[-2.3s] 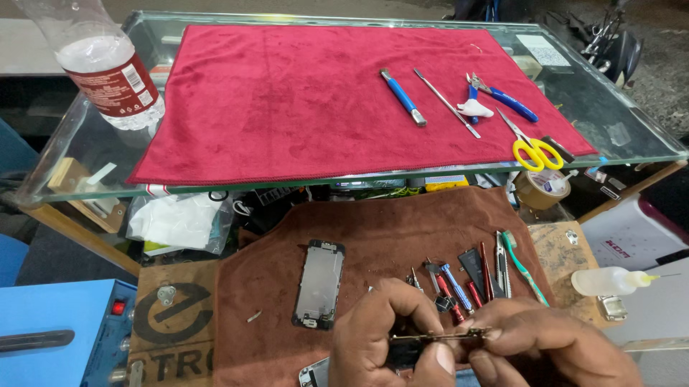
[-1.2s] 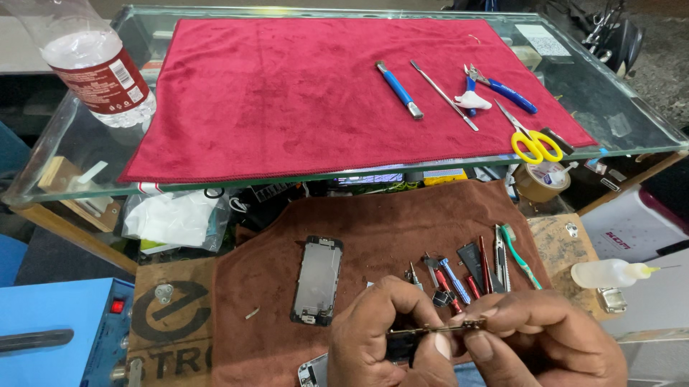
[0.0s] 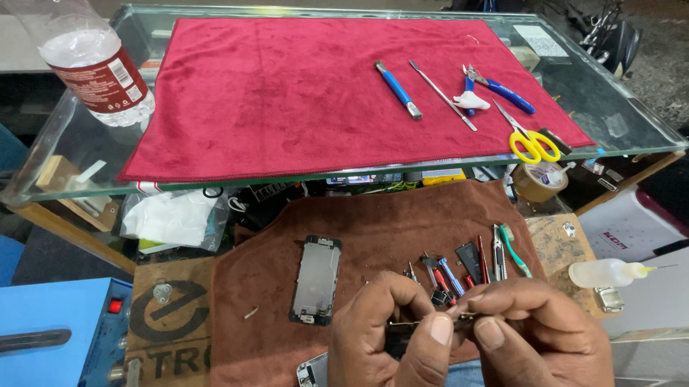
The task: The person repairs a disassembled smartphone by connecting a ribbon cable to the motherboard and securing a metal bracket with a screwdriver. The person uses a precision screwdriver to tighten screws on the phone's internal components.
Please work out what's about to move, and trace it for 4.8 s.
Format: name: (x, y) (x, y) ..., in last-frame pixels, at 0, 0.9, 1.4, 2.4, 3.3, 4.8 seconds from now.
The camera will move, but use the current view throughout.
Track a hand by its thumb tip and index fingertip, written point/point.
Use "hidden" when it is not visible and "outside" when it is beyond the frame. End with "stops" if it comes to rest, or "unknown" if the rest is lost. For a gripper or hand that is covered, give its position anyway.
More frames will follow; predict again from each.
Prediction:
smartphone motherboard: (412, 328) (421, 329) (421, 329) (421, 327) (431, 339) (430, 336)
small black ribbon cable: (466, 317) (470, 315) (470, 319) (469, 314) (477, 326) (474, 322)
left hand: (442, 314)/(425, 327) (454, 329)/(430, 327) (447, 329)/(430, 321) (428, 343)/(434, 322) (440, 347)/(436, 333) (446, 342)/(440, 326)
right hand: (490, 325)/(484, 303) (490, 324)/(483, 304) (490, 326)/(483, 305) (486, 323)/(476, 303) (492, 338)/(485, 317) (488, 328)/(482, 312)

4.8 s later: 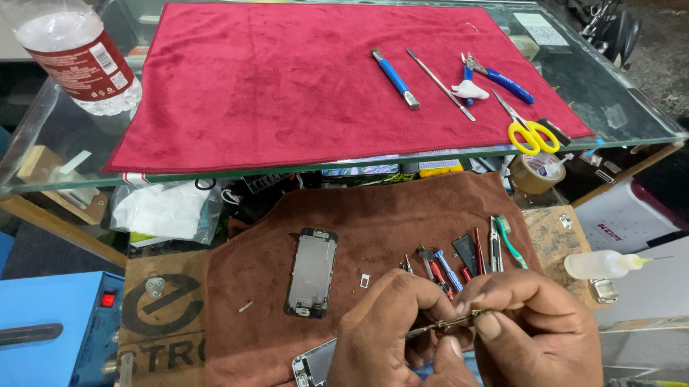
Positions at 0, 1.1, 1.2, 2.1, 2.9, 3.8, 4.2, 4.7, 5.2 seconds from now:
smartphone motherboard: (428, 329) (415, 298) (410, 296) (421, 283) (419, 287) (417, 284) (415, 283) (415, 283) (412, 292)
small black ribbon cable: (474, 315) (460, 287) (461, 285) (448, 292) (445, 289) (443, 287) (440, 286) (442, 282) (443, 274)
left hand: (445, 336)/(439, 320) (427, 301)/(425, 288) (431, 288)/(402, 275) (419, 289)/(411, 285) (417, 289)/(410, 285) (416, 292)/(408, 284) (409, 286)/(408, 280) (413, 285)/(405, 284) (432, 297)/(432, 280)
right hand: (487, 321)/(482, 305) (477, 297)/(476, 273) (478, 292)/(476, 271) (463, 311)/(465, 292) (461, 303)/(464, 285) (456, 302)/(461, 284) (451, 298)/(451, 282) (451, 288)/(450, 274) (454, 285)/(459, 274)

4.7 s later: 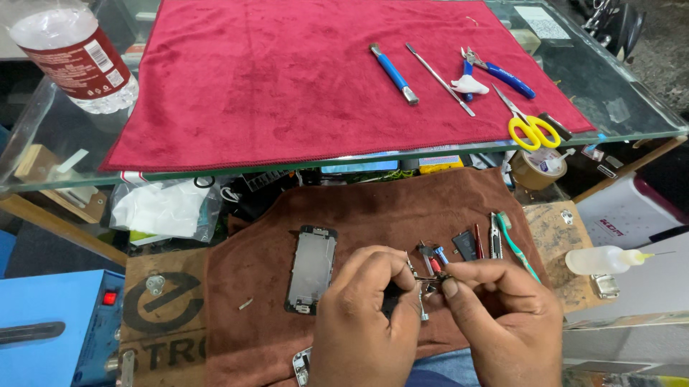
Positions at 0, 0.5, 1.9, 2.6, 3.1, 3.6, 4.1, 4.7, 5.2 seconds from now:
smartphone motherboard: (415, 281) (411, 289) (406, 290) (408, 297) (405, 292) (396, 281) (355, 250) (315, 242) (364, 260)
small black ribbon cable: (441, 279) (442, 271) (435, 279) (437, 282) (433, 277) (455, 281) (428, 257) (427, 265) (426, 272)
left hand: (412, 283)/(404, 282) (431, 295)/(431, 278) (424, 292)/(428, 273) (422, 293)/(429, 277) (420, 291)/(425, 273) (415, 280)/(412, 256) (370, 253)/(374, 237) (339, 235)/(333, 224) (368, 267)/(377, 245)
right hand: (450, 285)/(449, 271) (453, 282)/(458, 271) (446, 291)/(439, 275) (442, 294)/(440, 290) (443, 293)/(439, 266) (469, 278)/(470, 259) (438, 258)/(434, 252) (397, 266)/(394, 256) (444, 275)/(432, 263)

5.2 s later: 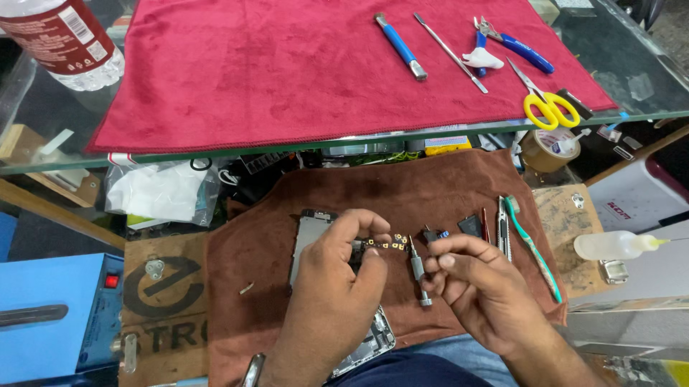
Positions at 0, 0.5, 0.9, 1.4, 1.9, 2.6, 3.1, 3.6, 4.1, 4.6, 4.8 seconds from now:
smartphone motherboard: (368, 246) (395, 257) (399, 261) (408, 260) (414, 272) (420, 272) stops
small black ribbon cable: (433, 258) (448, 270) (458, 269) (464, 270) (451, 271) stops
left hand: (373, 254)/(382, 230) (406, 268)/(417, 239) (417, 272)/(417, 250) (415, 275)/(429, 242) (432, 281)/(437, 262) (444, 284)/(444, 270) (445, 282)/(448, 267) (442, 280)/(446, 264) stops
right hand: (452, 261)/(439, 249) (466, 282)/(460, 261) (481, 278)/(483, 242) (485, 280)/(501, 238) (467, 281)/(485, 242) (467, 287)/(463, 275) (466, 277)/(468, 274) (462, 270)/(464, 269) (459, 272)/(461, 271) stops

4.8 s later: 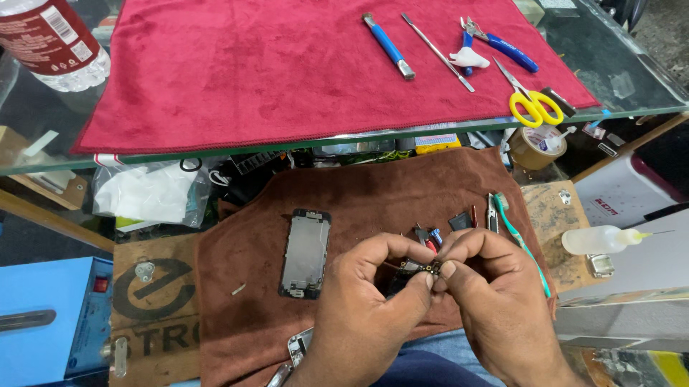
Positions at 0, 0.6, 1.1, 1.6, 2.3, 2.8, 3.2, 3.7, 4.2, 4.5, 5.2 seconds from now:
left hand: (427, 276)/(433, 261) (430, 273)/(433, 261) (428, 277)/(428, 261) (438, 276)/(432, 267) (437, 281)/(433, 271) (431, 282)/(434, 273) (435, 284)/(435, 275) (435, 282)/(434, 274) (436, 286)/(435, 277) (436, 286)/(434, 279) (430, 284)/(430, 283)
right hand: (445, 268)/(449, 268) (446, 276)/(446, 258) (449, 273)/(445, 272) (450, 276)/(451, 273) (452, 284)/(453, 267) (454, 286)/(457, 273) (452, 285)/(455, 275) (449, 287)/(454, 276) (451, 286)/(454, 278) (448, 287)/(453, 278) (444, 286)/(448, 280)

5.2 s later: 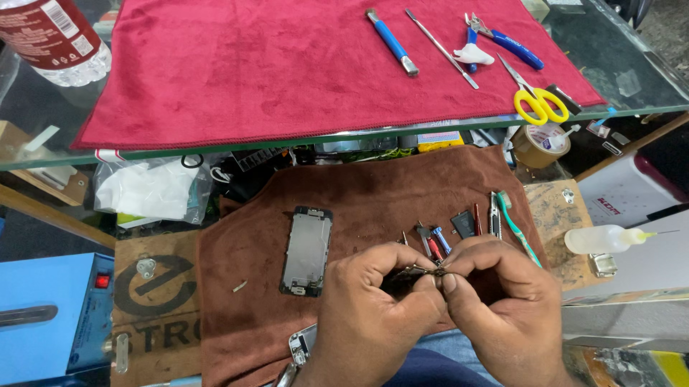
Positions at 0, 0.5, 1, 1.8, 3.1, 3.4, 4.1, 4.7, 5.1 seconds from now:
smartphone motherboard: (410, 272) (409, 271) (409, 269) (412, 271) (430, 290) (437, 297) (443, 309) (447, 338) (432, 339)
small black ribbon cable: (442, 272) (449, 271) (456, 268) (458, 272) (470, 290) (484, 298) (466, 301) (471, 328) (483, 340)
left hand: (433, 281)/(433, 279) (431, 282)/(433, 279) (432, 279)/(435, 274) (444, 281)/(437, 278) (451, 305)/(452, 284) (455, 313)/(452, 298) (446, 323)/(445, 305) (455, 338)/(448, 325) (454, 344)/(439, 331)
right hand: (447, 283)/(451, 277) (451, 286)/(455, 252) (459, 279)/(464, 262) (456, 283)/(461, 265) (470, 298)/(475, 282) (468, 307)/(476, 287) (465, 306)/(482, 292) (475, 340)/(496, 323) (508, 383)/(501, 344)

